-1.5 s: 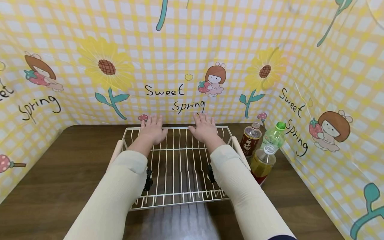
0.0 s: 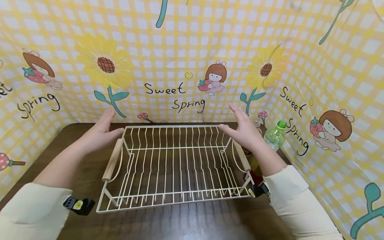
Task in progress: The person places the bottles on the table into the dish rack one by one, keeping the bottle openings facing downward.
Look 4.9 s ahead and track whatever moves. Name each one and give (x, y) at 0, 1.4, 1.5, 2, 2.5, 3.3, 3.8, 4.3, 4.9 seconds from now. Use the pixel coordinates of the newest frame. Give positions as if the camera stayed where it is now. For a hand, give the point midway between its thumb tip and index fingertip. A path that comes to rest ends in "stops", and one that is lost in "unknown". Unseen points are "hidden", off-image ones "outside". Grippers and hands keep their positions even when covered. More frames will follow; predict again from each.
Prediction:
yellow and red labeled bottle: (257, 171) (257, 171) (257, 171) (263, 163) (263, 163) (263, 151) (254, 139) (237, 128) (217, 124)
right hand: (217, 114) (260, 148) (260, 150) (259, 157) (258, 158) (258, 142) (248, 130) (228, 119) (205, 116)

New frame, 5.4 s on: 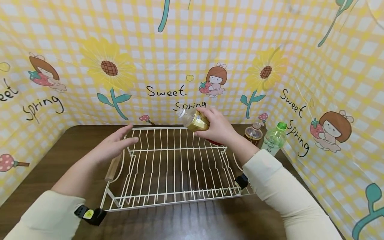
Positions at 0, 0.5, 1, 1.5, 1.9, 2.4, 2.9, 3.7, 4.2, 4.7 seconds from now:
yellow and red labeled bottle: (200, 126) (191, 130) (185, 131) (184, 133) (180, 127) (177, 115) (178, 111) (175, 113) (163, 123) (156, 133)
left hand: (131, 131) (155, 119) (170, 120) (172, 130) (166, 124) (157, 117) (163, 116) (158, 118) (121, 132) (116, 150)
right hand: (189, 121) (179, 127) (174, 130) (172, 134) (174, 123) (182, 114) (184, 110) (176, 106) (165, 114) (156, 124)

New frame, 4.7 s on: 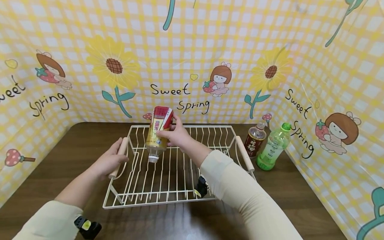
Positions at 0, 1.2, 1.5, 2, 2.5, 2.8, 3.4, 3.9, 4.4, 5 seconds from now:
yellow and red labeled bottle: (159, 132) (160, 141) stops
right hand: (159, 122) (158, 131) (158, 132) (159, 129) (171, 119) (189, 112) (217, 109) (245, 112) (269, 118) (279, 131)

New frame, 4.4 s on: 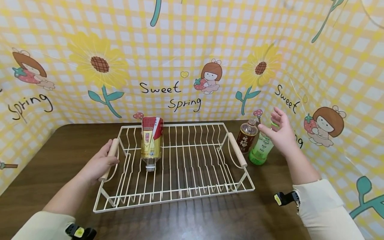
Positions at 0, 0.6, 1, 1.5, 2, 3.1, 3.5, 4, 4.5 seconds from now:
green plastic bottle: (264, 143) (264, 143) (265, 142) (265, 142) (268, 139) (251, 124) (236, 121) (220, 121) (207, 126)
left hand: (110, 149) (110, 149) (110, 149) (110, 149) (110, 149) (111, 146) (111, 146) (111, 143) (121, 125)
right hand: (260, 114) (269, 127) (266, 133) (264, 135) (266, 131) (242, 112) (224, 110) (207, 111) (193, 118)

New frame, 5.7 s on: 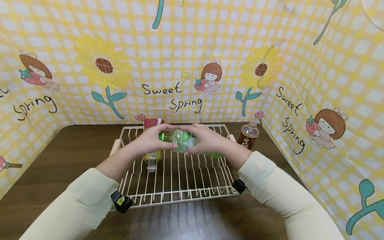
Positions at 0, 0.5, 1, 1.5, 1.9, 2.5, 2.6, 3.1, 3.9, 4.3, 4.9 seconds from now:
green plastic bottle: (190, 141) (187, 138) (180, 127) (176, 116) (179, 112) (182, 114) (181, 114) (182, 116) (186, 126) (185, 130) (182, 136)
left hand: (172, 136) (170, 135) (162, 127) (153, 121) (156, 120) (168, 131) (168, 132) (167, 133) (118, 140) (114, 145) (113, 146)
right hand: (176, 140) (176, 136) (182, 118) (189, 116) (186, 117) (181, 116) (180, 117) (181, 117) (184, 122) (183, 125) (179, 131)

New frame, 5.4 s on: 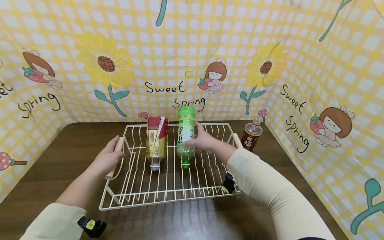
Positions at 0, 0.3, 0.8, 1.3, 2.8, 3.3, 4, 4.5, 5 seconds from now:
right hand: (183, 131) (183, 131) (185, 129) (189, 122) (253, 115) (250, 129) (248, 132) (248, 130) (251, 124)

